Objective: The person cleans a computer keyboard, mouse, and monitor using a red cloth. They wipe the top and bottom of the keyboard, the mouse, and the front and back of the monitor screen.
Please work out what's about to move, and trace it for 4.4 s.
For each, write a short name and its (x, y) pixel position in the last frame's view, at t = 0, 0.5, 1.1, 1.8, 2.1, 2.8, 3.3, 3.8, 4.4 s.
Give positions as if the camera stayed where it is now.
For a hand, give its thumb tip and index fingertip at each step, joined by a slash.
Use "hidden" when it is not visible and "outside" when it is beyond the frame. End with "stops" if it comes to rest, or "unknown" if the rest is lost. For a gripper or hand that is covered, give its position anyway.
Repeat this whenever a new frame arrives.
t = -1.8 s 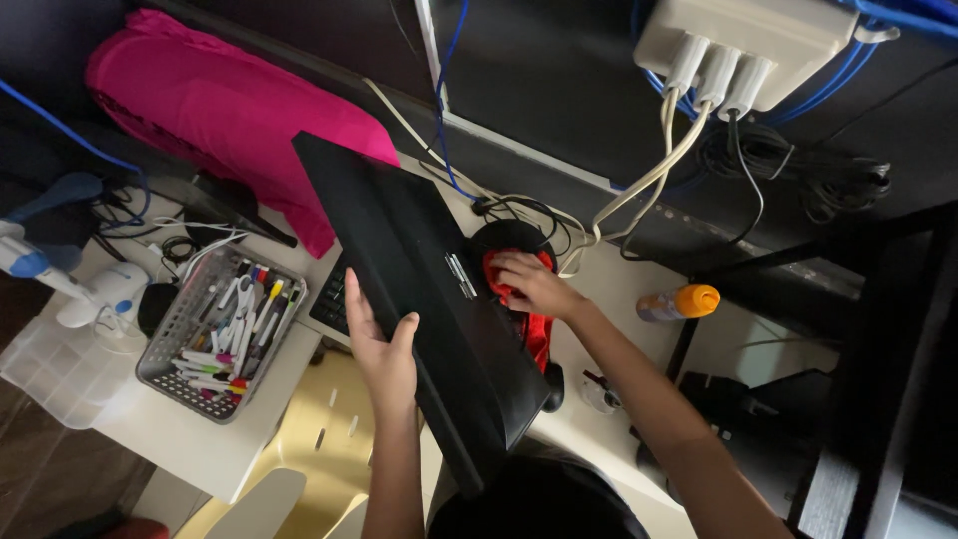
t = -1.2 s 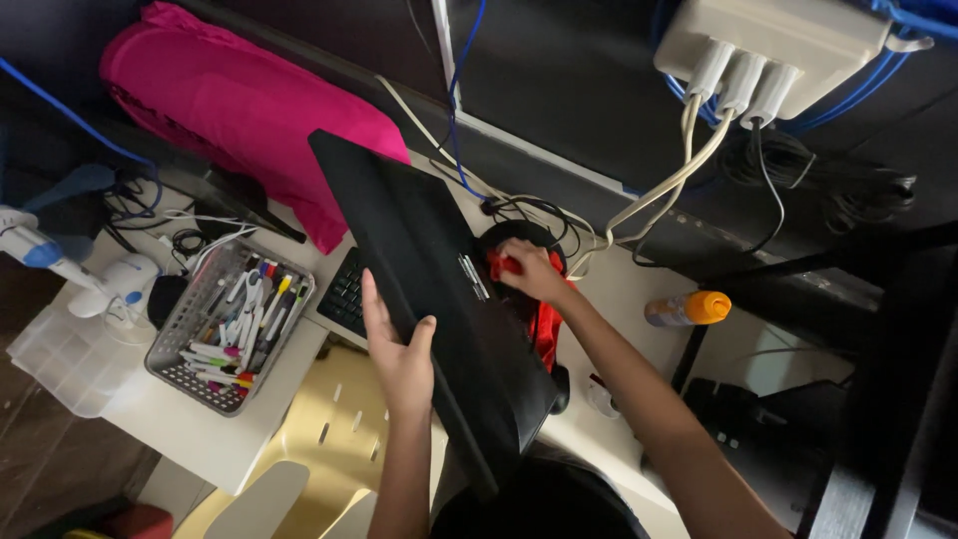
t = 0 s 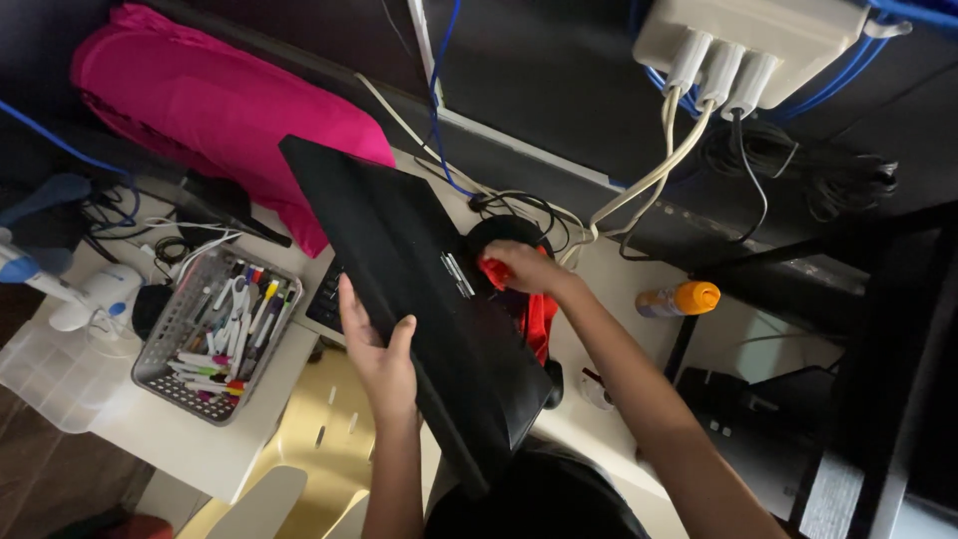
black computer monitor: (419, 307) (420, 304) (414, 310) (406, 319) (407, 320) (420, 307) (449, 283) (500, 258) (558, 238)
red cloth: (530, 307) (529, 300) (534, 300) (532, 292) (563, 279) (552, 315) (555, 304) (564, 312) (567, 310)
left hand: (410, 320)/(345, 274) (415, 322)/(348, 275) (401, 326)/(337, 279) (386, 327)/(324, 286) (386, 331)/(319, 288) (396, 315)/(328, 280) (439, 287)/(367, 249) (503, 271)/(435, 229) (572, 246)/(505, 200)
right hand: (496, 283)/(484, 264) (511, 279)/(494, 250) (536, 284)/(526, 247) (539, 295)/(529, 270) (598, 252)/(590, 259) (547, 282)/(541, 277) (569, 265)/(572, 251) (583, 272)/(582, 248) (595, 250)/(593, 233)

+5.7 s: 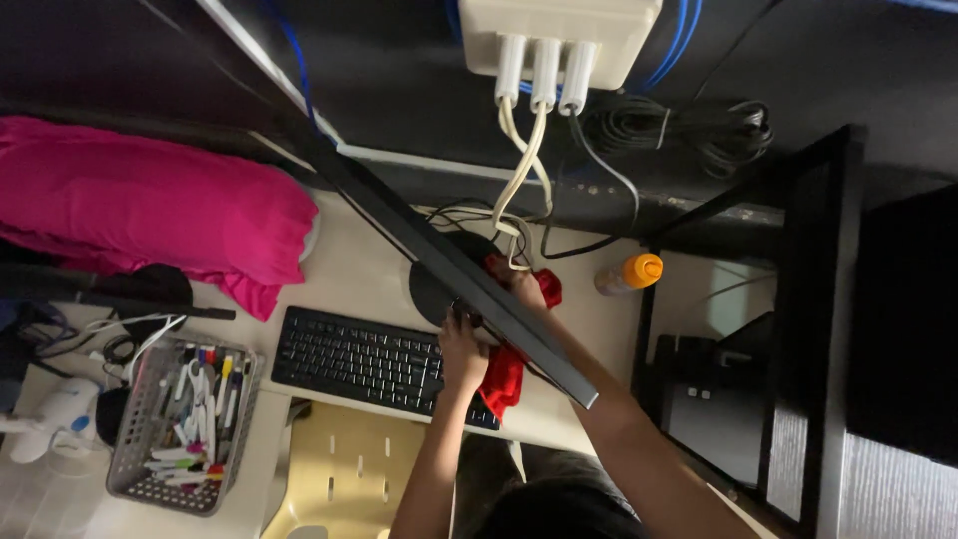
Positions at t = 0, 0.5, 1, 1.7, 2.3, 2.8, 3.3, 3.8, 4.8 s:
black computer monitor: (442, 266) (442, 266) (442, 266) (442, 266) (442, 266) (443, 241) (478, 283) (447, 294) (442, 273)
red cloth: (509, 352) (505, 352) (497, 368) (597, 336) (460, 512) (380, 393) (438, 361) (448, 342) (436, 332)
left hand: (481, 343)/(462, 310) (487, 345)/(471, 317) (478, 336)/(466, 312) (514, 388)/(510, 368) outside/(424, 422) (292, 375)/(318, 336) (414, 338)/(436, 329) (418, 324)/(420, 318) (442, 276)/(439, 255)
right hand: (498, 283)/(492, 266) (488, 276)/(479, 260) (499, 304)/(495, 305) (635, 333)/(646, 324) outside (477, 324)/(512, 289) (423, 275)/(446, 259) (400, 307)/(403, 278) (449, 332)/(462, 311)

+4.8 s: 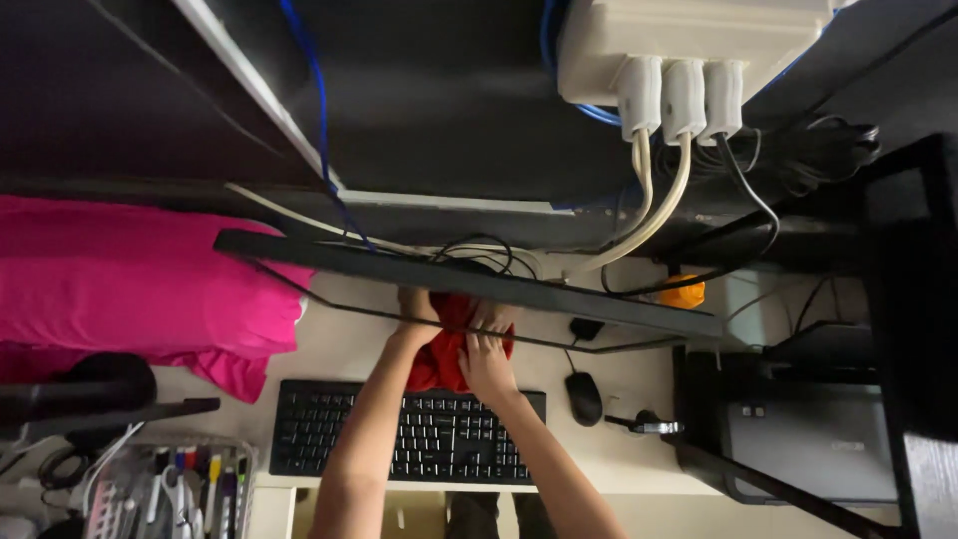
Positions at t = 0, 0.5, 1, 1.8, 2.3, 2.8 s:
red cloth: (446, 356) (457, 355) (466, 367) (510, 372) (485, 358) (489, 359)
left hand: (446, 295)/(440, 272) (445, 319)/(436, 298) (482, 349)/(475, 327) (472, 363)/(472, 348) (473, 392)/(453, 363) (477, 396)/(446, 357)
right hand: (460, 354)/(470, 330) (450, 360)/(467, 314) (495, 353)/(496, 347) (530, 374)/(549, 349) (507, 341)/(510, 315) (520, 344)/(528, 331)

